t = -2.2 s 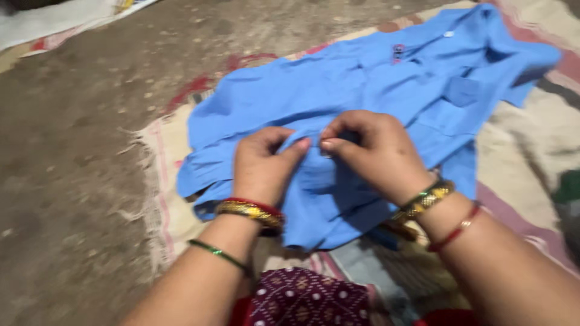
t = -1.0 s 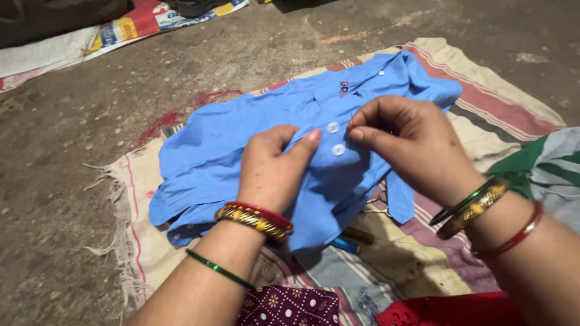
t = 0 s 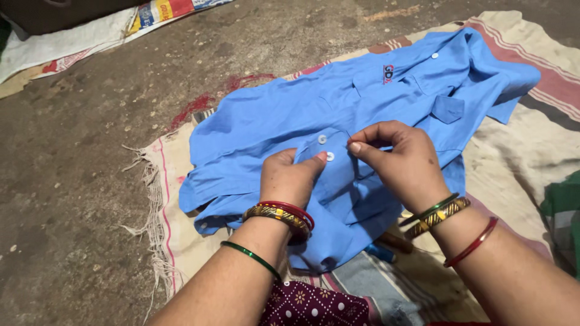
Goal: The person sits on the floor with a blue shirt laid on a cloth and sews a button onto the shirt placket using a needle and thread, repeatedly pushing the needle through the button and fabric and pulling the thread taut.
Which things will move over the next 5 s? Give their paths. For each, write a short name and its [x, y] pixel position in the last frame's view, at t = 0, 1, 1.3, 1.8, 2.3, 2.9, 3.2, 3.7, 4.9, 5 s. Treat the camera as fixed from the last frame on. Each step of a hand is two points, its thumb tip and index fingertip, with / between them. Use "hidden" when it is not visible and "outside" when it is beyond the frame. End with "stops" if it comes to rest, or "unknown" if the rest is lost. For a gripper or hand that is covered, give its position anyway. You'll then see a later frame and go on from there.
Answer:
sewing needle with thread: [348, 144] [335, 162] [334, 162] [339, 156] [339, 155] [338, 158] [337, 158] [338, 160] [342, 158] [351, 134]
left hand: [325, 157]/[324, 161] [322, 156]/[321, 154] [322, 156]/[320, 153] [322, 149]/[321, 152] [328, 156]/[324, 154] [329, 156]/[325, 156] [328, 157]/[323, 152] [324, 154]/[323, 140] [334, 163]/[338, 144] [337, 162]/[335, 134]
right hand: [355, 150]/[353, 145] [346, 169]/[344, 161] [347, 170]/[343, 163] [349, 163]/[347, 156] [349, 160]/[346, 153] [348, 163]/[345, 154] [349, 162]/[346, 154] [347, 164]/[344, 154] [347, 160]/[353, 152] [357, 144]/[356, 142]

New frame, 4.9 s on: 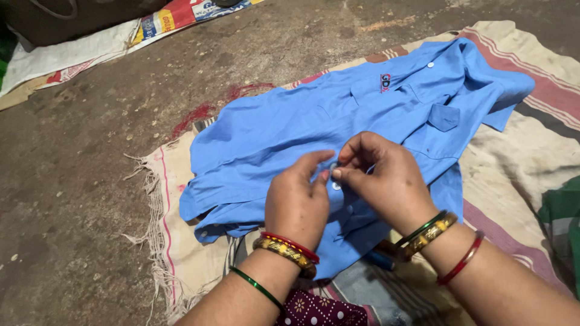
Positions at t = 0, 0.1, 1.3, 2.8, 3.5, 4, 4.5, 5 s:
sewing needle with thread: [335, 167] [344, 143] [414, 119] [360, 161] [368, 147] [355, 163] [353, 168] [438, 111]
left hand: [327, 173]/[331, 153] [329, 171]/[328, 144] [321, 190]/[327, 166] [319, 195]/[324, 162] [318, 192]/[321, 161] [329, 190]/[320, 164] [324, 195]/[314, 167] [321, 204]/[313, 183]
right hand: [340, 169]/[346, 161] [351, 154]/[349, 151] [409, 132]/[406, 129] [368, 159]/[371, 175] [368, 150]/[373, 169] [358, 171]/[356, 187] [360, 173]/[361, 182] [426, 117]/[426, 127]

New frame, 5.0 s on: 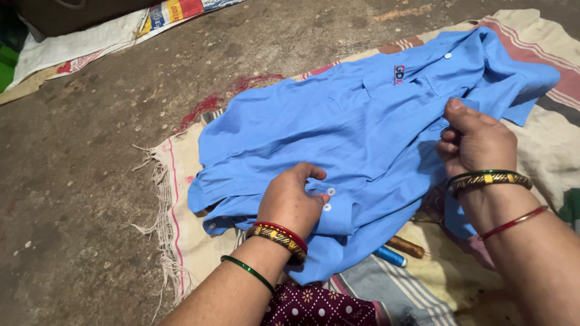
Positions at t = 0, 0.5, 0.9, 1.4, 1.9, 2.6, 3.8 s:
sewing needle with thread: [451, 102] [338, 181] [344, 169] [346, 163] [349, 164] [332, 180] [339, 182]
left hand: [328, 198]/[320, 176] [331, 189]/[319, 171] [327, 185]/[334, 184] [329, 190]/[322, 182] [328, 192]/[327, 187] [324, 189]/[326, 186] [343, 190]/[329, 192]
right hand: [438, 108]/[438, 119] [349, 174]/[347, 178] [353, 169]/[347, 174] [351, 171]/[349, 160] [354, 168]/[355, 167] [342, 186]/[341, 182] [346, 180]/[343, 178]

